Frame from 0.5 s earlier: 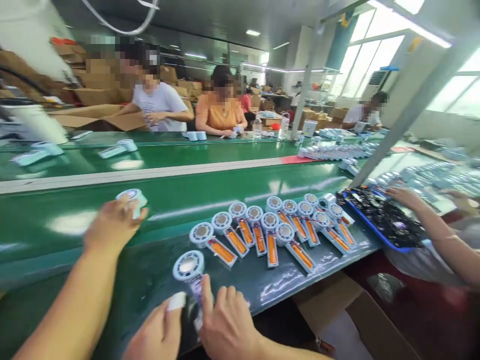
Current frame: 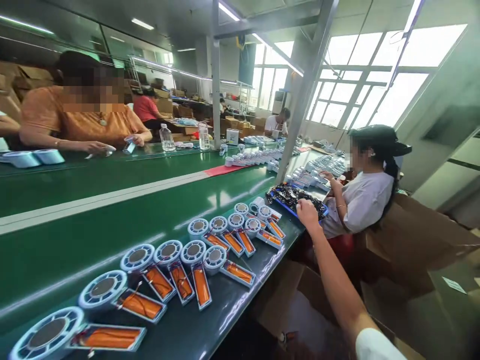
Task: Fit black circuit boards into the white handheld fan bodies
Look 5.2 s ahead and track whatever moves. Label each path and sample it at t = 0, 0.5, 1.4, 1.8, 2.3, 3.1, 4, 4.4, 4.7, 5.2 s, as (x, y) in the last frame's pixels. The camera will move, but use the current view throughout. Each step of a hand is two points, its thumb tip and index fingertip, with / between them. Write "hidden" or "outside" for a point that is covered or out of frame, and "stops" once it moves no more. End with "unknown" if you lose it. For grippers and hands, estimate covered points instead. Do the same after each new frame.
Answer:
white handheld fan body: (75, 336) (75, 336) (131, 353) (132, 356) outside outside outside outside outside outside
right hand: (291, 204)/(291, 205) (284, 191)/(280, 197) outside (162, 352)/outside (165, 344)/outside outside outside outside outside outside

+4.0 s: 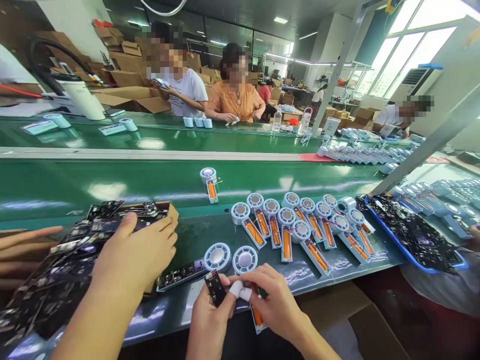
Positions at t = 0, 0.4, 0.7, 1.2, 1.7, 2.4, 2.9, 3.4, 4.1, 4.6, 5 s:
white handheld fan body: (250, 275) (250, 278) (247, 273) (249, 276) (249, 277) (246, 281) stops
black circuit board: (215, 288) (218, 290) (232, 291) (235, 288) (236, 291) (235, 294) (226, 294) (229, 291) (231, 291) (229, 294) (226, 291)
left hand: (240, 280)/(227, 284) (228, 293)/(229, 287) (237, 295)/(241, 302) (231, 300)/(242, 289) (232, 297)/(239, 305) (233, 298)/(238, 308) (225, 299)/(229, 294) (223, 301)/(229, 290) (226, 296)/(225, 279) (227, 302)/(235, 286) (222, 299)/(228, 280)
right hand: (247, 290)/(234, 283) (251, 283)/(239, 286) (253, 282)/(241, 286) (248, 279)/(238, 289) (248, 285)/(238, 290) (245, 293)/(237, 290) (246, 287)/(242, 293) (247, 285)/(240, 289) (244, 282)/(236, 285) (245, 282)/(233, 287) (255, 291)/(232, 287)

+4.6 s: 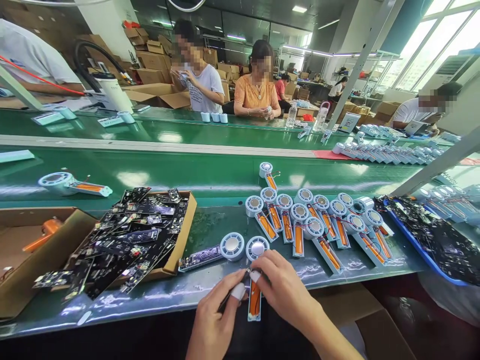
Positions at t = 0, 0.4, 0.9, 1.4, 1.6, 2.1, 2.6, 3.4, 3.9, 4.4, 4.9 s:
black circuit board: (243, 281) (240, 278) (237, 282) (244, 278) (244, 278) (246, 283) (278, 303) (273, 274) (265, 284) (261, 290) (262, 287)
left hand: (242, 288)/(248, 275) (236, 285)/(242, 269) (231, 293)/(252, 274) (238, 291)/(246, 275) (238, 293)/(247, 274) (237, 288)/(251, 281) (247, 281)/(255, 276) (250, 267)/(249, 258) (251, 284)/(258, 264) (250, 274)/(254, 264) (249, 269)/(249, 257)
right hand: (258, 272)/(247, 275) (267, 281)/(246, 274) (256, 276)/(251, 280) (259, 275)/(251, 279) (256, 275)/(247, 281) (249, 279)/(242, 284) (260, 269)/(261, 273) (278, 275)/(278, 285) (258, 283)/(275, 312) (259, 302)/(262, 276) (275, 308)/(267, 281)

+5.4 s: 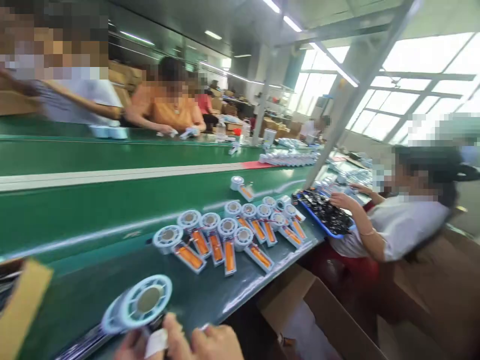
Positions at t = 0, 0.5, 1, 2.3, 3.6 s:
white handheld fan body: (103, 328) (110, 328) (119, 327) (194, 185) (189, 198)
black circuit board: (81, 346) (112, 340) (141, 335) hidden (195, 201)
white handheld fan body: (146, 312) (189, 298) (162, 290) (204, 178) (196, 190)
black circuit board: (156, 325) (196, 313) (161, 307) hidden (201, 195)
cardboard tray of circuit boards: (19, 305) (19, 305) (19, 305) outside outside
right hand: (161, 359)/(169, 318) (200, 340)/(196, 297) (138, 358)/(156, 306) (194, 191)/(200, 184) (207, 332)/(197, 336)

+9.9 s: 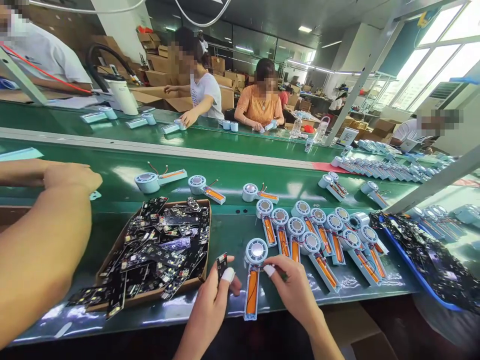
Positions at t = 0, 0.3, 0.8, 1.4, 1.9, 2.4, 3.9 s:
black circuit board: (222, 269) (226, 278) (230, 273) (224, 279) (237, 280) stops
left hand: (232, 270)/(236, 262) (237, 277)/(238, 270) (244, 268)/(244, 270) (242, 274)/(240, 272) (243, 278)/(245, 288) (237, 283)/(243, 295) (233, 292)/(243, 286)
right hand: (269, 268)/(261, 266) (256, 278)/(244, 281) (276, 274)/(257, 264) (254, 275)/(238, 273) (254, 274)/(244, 279) (253, 275)/(248, 285) (254, 271)/(242, 268)

